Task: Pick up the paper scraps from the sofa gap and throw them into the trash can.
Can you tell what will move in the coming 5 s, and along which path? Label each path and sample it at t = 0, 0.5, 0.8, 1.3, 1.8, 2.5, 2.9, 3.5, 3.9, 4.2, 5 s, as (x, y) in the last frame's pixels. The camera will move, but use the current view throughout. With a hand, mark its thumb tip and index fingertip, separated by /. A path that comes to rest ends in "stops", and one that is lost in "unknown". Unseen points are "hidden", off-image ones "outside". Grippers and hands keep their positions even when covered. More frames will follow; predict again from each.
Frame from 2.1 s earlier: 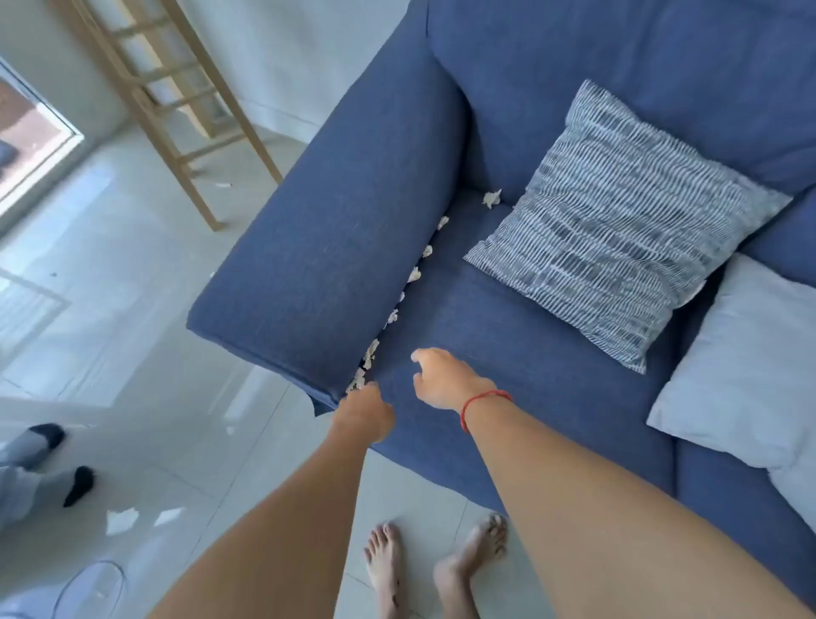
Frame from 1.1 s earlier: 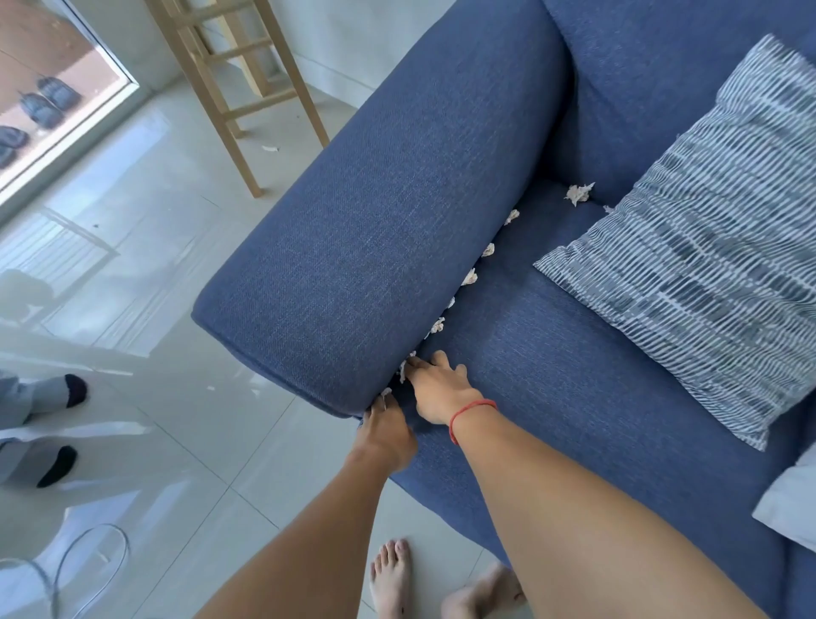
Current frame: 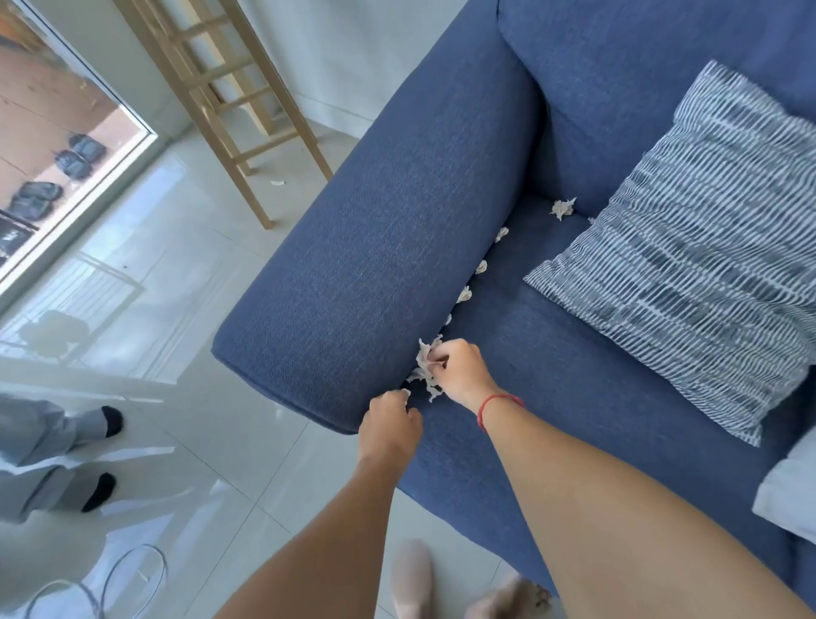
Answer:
small white paper scrap: (405, 393) (402, 413) (401, 411) (417, 386) (367, 207) (269, 186) hidden hidden hidden hidden hidden
large crumpled white paper scrap: (427, 366) (409, 393) (417, 391) (449, 344) (408, 183) (293, 175) hidden hidden hidden hidden hidden
small white paper scrap: (435, 344) (435, 344) (435, 344) (435, 344) (435, 344) hidden hidden hidden hidden (438, 340) (461, 320)
tiny white paper scrap: (447, 320) (447, 320) (447, 320) (447, 320) (447, 320) (447, 320) (447, 320) (447, 320) (447, 320) (449, 319) (483, 290)
left hand: (406, 409)/(412, 421) (400, 427)/(399, 433) (399, 429)/(395, 432) (414, 390)/(418, 389) (364, 202)/(368, 206) (258, 183)/(262, 180) (276, 167)/(285, 176) (476, 206)/(473, 210) (459, 340)/(446, 327) (445, 354)/(438, 332) (457, 321)/(464, 325)
right hand: (442, 367)/(438, 370) (428, 387)/(417, 387) (433, 384)/(417, 387) (474, 344)/(466, 348) (416, 174)/(412, 172) (316, 158)/(306, 154) (338, 137)/(331, 128) (530, 178)/(518, 176) (504, 293)/(490, 289) (469, 319)/(450, 319) (489, 285)/(480, 282)

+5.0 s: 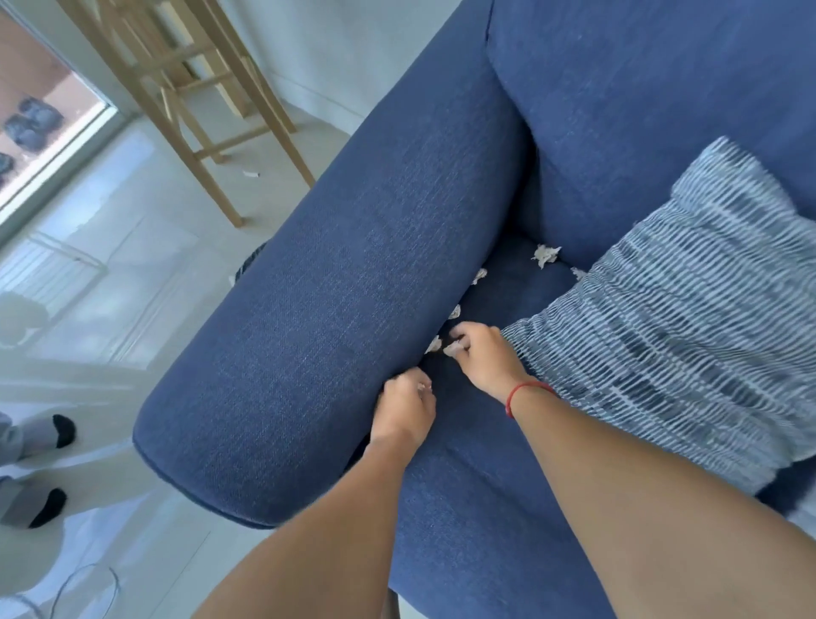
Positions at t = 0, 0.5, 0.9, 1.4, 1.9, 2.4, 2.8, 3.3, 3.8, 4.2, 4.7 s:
small white paper scrap: (425, 385) (342, 176) (197, 197) hidden hidden hidden hidden hidden hidden hidden hidden
tiny white paper scrap: (453, 346) (404, 175) (269, 196) hidden hidden hidden hidden hidden hidden hidden hidden
white paper scrap: (433, 345) (433, 345) (433, 345) (433, 345) (433, 345) (441, 343) (448, 341) (456, 339) (468, 210) (261, 171) (228, 216)
white paper scrap: (455, 311) (455, 311) (455, 311) (455, 311) (455, 311) (455, 311) (457, 308) (478, 302) (507, 191) (323, 153) (244, 235)
left hand: (420, 389)/(427, 391) (348, 182)/(347, 184) (211, 207)/(211, 201) (235, 209)/(226, 201) (482, 230)/(472, 219) (464, 355)/(453, 326) (452, 361)/(440, 329) (465, 343)/(457, 331) (466, 210)/(463, 212) (264, 171)/(266, 181) (225, 212)/(219, 208)
right hand: (458, 348)/(450, 340) (402, 164)/(403, 183) (268, 190)/(266, 188) (315, 168)/(304, 152) (531, 235)/(530, 215) (506, 315)/(489, 296) (473, 324)/(450, 315) (484, 303)/(471, 303) (505, 188)/(506, 198) (327, 156)/(326, 163) (276, 178)/(277, 158)

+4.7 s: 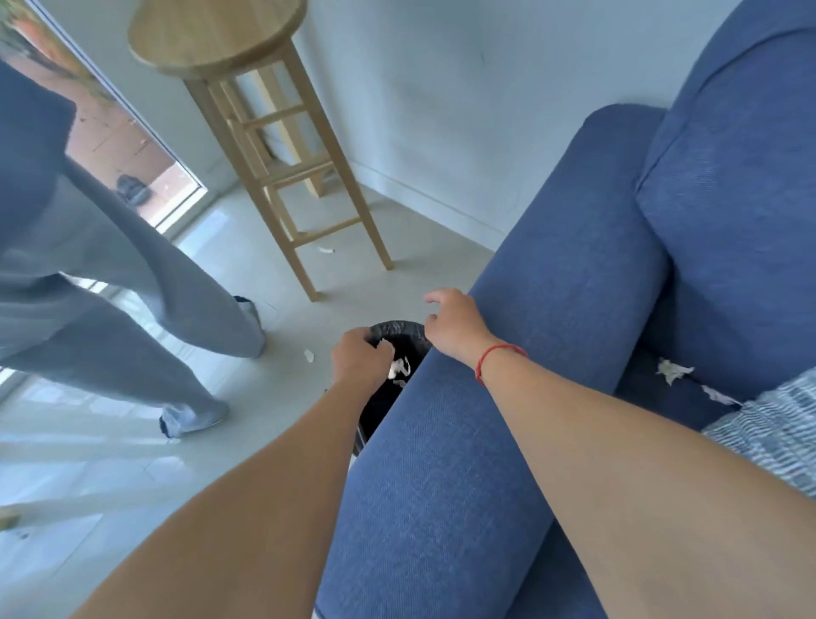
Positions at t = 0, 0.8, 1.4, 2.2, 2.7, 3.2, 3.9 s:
white paper scrap: (604, 387) (604, 387) (616, 379) (633, 368) (632, 331) (547, 324) (394, 340)
left hand: (379, 343)/(382, 345) (608, 264)/(567, 235) (601, 264)/(568, 232) (601, 263)/(566, 235) (575, 318)/(555, 275) (559, 332)/(549, 288) (396, 333)/(392, 337)
right hand: (435, 315)/(428, 291) (662, 377)/(649, 375) (605, 389)/(596, 381) (642, 369)/(634, 365) (629, 331)/(627, 332) (588, 308)/(570, 318) (507, 300)/(532, 268)

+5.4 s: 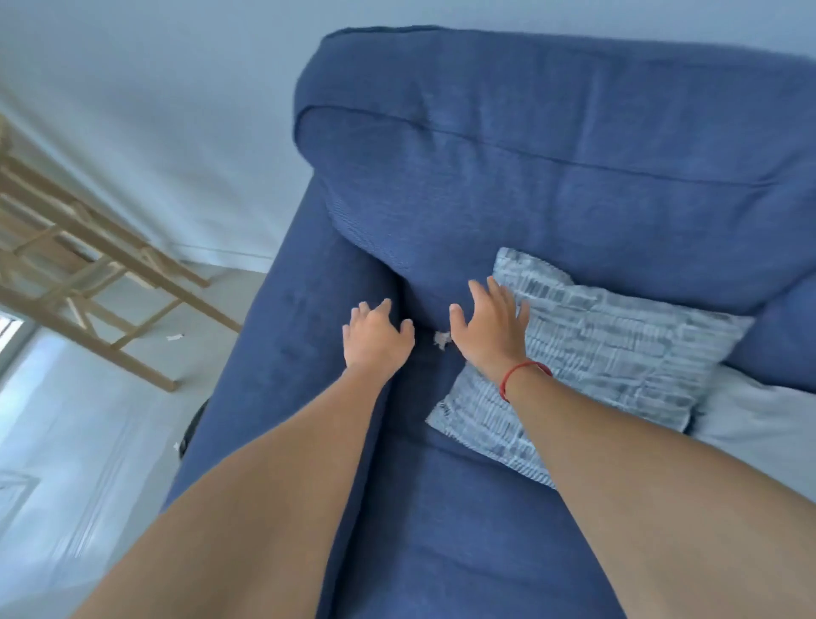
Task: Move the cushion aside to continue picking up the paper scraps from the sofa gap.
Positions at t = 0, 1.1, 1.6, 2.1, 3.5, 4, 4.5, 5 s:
blue and white patterned cushion: (599, 364) (519, 420) (484, 562) stops
crumpled white paper scrap: (442, 340) (442, 340) (442, 340) (442, 340) (433, 336) (233, 316) (174, 416) hidden
thin white paper scrap: (482, 345) (482, 345) (482, 345) (482, 345) (470, 340) (282, 302) (191, 406) hidden
left hand: (405, 319)/(383, 298) (559, 439)/(524, 431) (508, 436)/(480, 390) (475, 376)/(456, 354) (432, 334)/(428, 332) (228, 317)/(238, 321) (157, 407)/(158, 406) (295, 297)/(291, 310)
right hand: (457, 305)/(474, 282) (645, 443)/(651, 449) (552, 447)/(550, 411) (522, 384)/(520, 355) (473, 338)/(471, 336) (277, 300)/(278, 306) (193, 395)/(190, 382) (321, 305)/(328, 281)

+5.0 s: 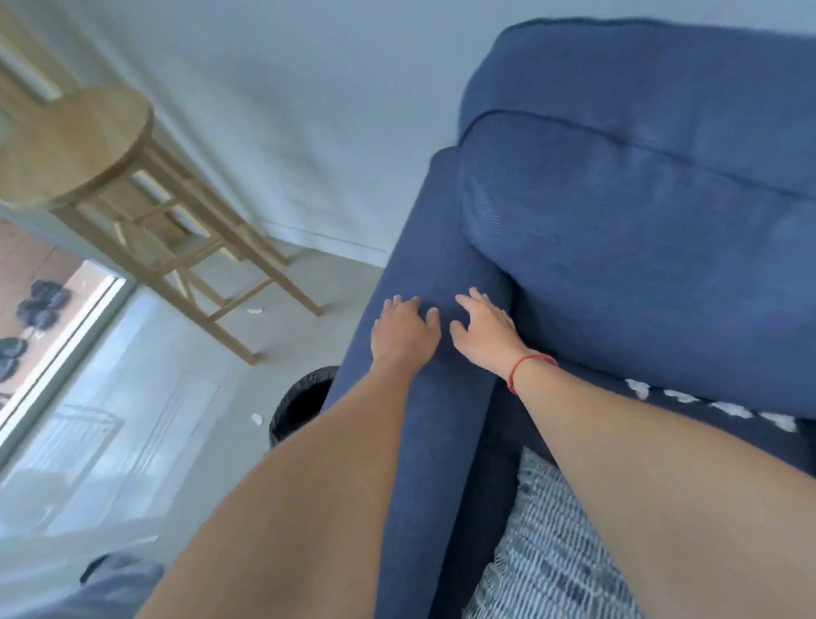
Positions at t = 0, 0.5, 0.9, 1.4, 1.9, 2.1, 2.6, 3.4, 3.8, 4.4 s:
white paper scrap: (639, 388) (639, 388) (639, 388) (637, 389) (657, 391) (668, 392) (537, 374) (255, 406) hidden hidden
white paper scrap: (681, 396) (681, 396) (681, 396) (690, 400) (702, 404) (705, 396) (574, 376) (279, 398) hidden hidden
left hand: (430, 311)/(419, 321) (638, 387)/(611, 366) (663, 416)/(660, 392) (649, 415)/(642, 390) (651, 402)/(649, 403) (664, 395)/(661, 379) (523, 378)/(538, 380) (239, 407)/(236, 395) (339, 365)/(334, 357) (664, 381)/(632, 348)
right hand: (455, 321)/(459, 293) (662, 412)/(662, 388) (689, 427)/(682, 394) (680, 420)/(663, 399) (713, 407)/(700, 402) (718, 399)/(706, 409) (584, 377)/(574, 382) (292, 388)/(283, 364) (395, 343)/(390, 313) (729, 396)/(722, 373)

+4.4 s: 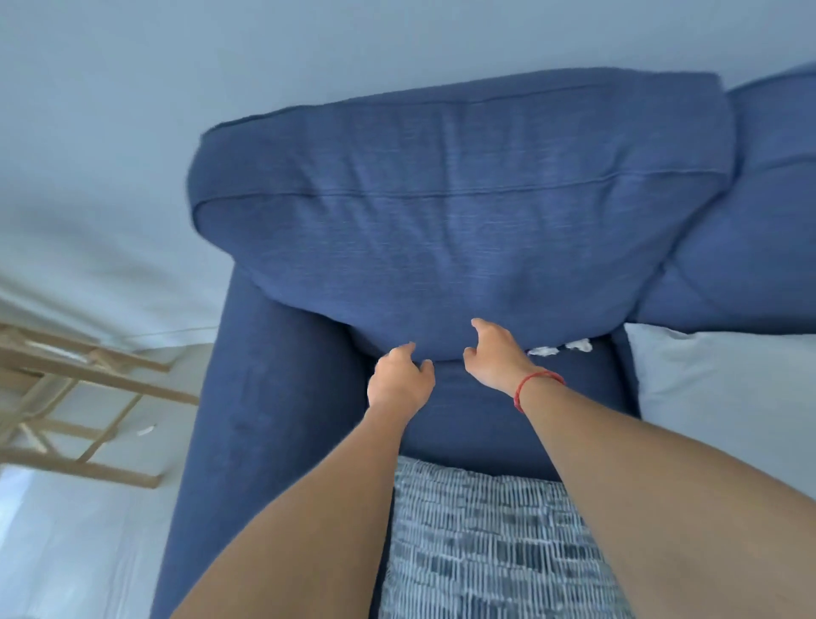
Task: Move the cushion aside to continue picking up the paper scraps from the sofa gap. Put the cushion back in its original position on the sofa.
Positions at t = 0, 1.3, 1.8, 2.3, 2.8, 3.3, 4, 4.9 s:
white paper scrap: (543, 351) (548, 360) (549, 360) (483, 395) (274, 389) (102, 528) hidden hidden
white paper scrap: (580, 345) hidden (588, 359) (534, 371) (319, 380) (115, 490) hidden hidden
left hand: (427, 358)/(408, 340) (549, 374)/(547, 351) (546, 359)/(546, 369) (478, 396)/(486, 404) (271, 392)/(278, 387) (92, 534)/(93, 528) (133, 510)/(122, 490) (460, 464)/(432, 436)
right hand: (475, 350)/(476, 333) (582, 350)/(570, 346) (595, 361)/(591, 367) (534, 378)/(532, 373) (319, 384)/(316, 389) (117, 488)/(123, 484) (173, 454)/(174, 440) (527, 440)/(534, 426)

